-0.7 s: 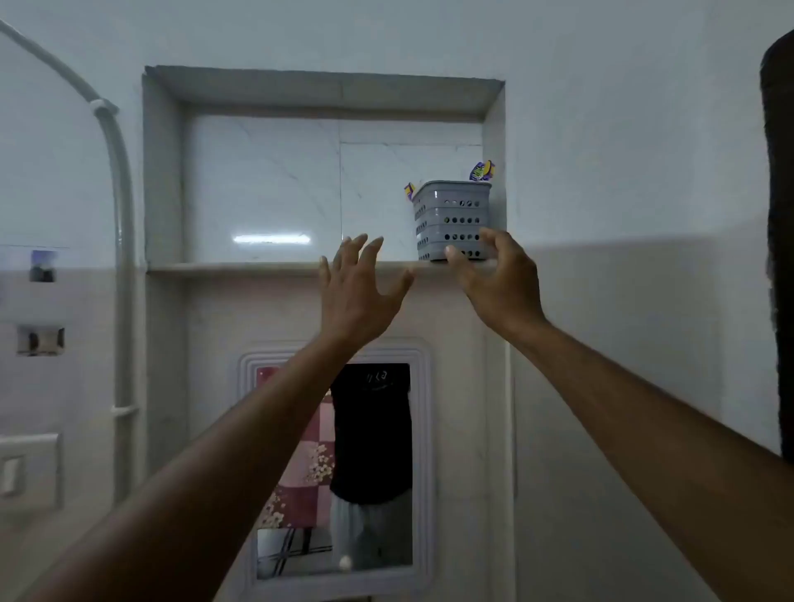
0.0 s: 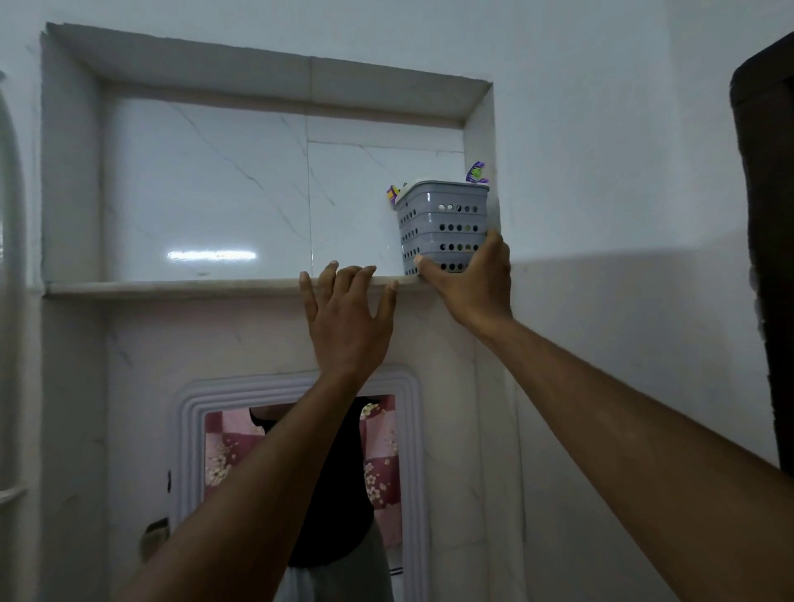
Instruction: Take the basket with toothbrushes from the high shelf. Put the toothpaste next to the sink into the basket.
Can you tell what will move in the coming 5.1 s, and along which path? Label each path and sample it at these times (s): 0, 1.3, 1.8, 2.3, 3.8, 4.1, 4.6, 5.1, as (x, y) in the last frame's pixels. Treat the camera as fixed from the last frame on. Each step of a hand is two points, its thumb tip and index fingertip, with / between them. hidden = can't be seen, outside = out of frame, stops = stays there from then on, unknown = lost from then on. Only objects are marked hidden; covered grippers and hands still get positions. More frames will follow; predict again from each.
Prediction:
grey perforated toothbrush basket: (443, 227) outside outside outside outside outside outside outside
left hand: (392, 282)/(371, 269) outside outside outside outside outside outside outside
right hand: (416, 260)/(479, 232) outside outside outside outside outside outside outside

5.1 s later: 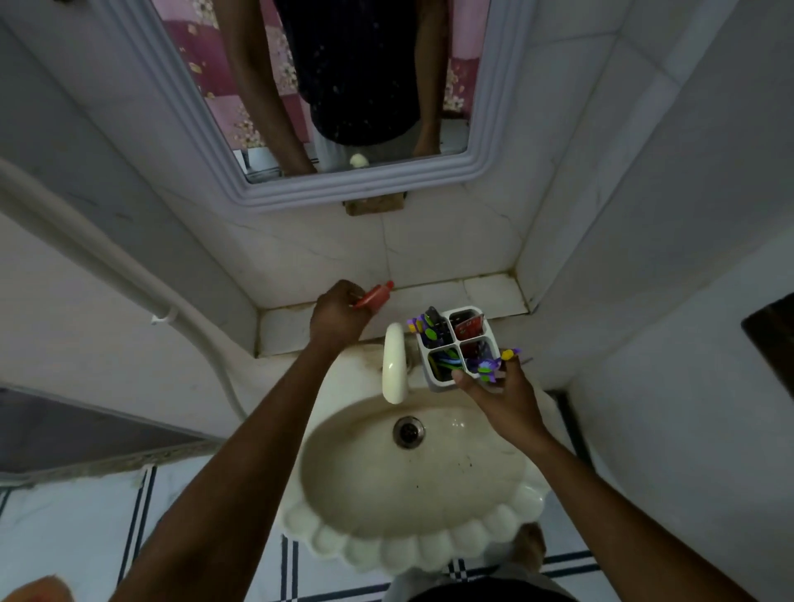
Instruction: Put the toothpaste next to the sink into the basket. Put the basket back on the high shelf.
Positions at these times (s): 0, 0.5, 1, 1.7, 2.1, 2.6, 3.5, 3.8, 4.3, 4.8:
grey perforated toothbrush basket: (457, 348) (464, 356) (470, 358) (466, 357) (466, 356) (511, 361) hidden hidden hidden hidden
red toothpaste tube with white cap: (468, 326) (461, 323) (458, 323) (458, 320) (467, 324) (508, 279) hidden hidden hidden hidden
orange-red toothpaste tube with red cap: (372, 298) (439, 347) (454, 366) (452, 368) (454, 370) (498, 330) hidden hidden hidden hidden
left hand: (383, 296)/(361, 298) (431, 336)/(431, 322) (448, 357)/(451, 339) (437, 332)/(435, 327) (411, 334)/(403, 322) (429, 338)/(412, 311) unknown
right hand: (456, 372)/(479, 354) (473, 366)/(484, 358) (475, 366)/(488, 362) (443, 406)/(510, 340) (435, 396)/(499, 349) (476, 375)/(557, 312) unknown

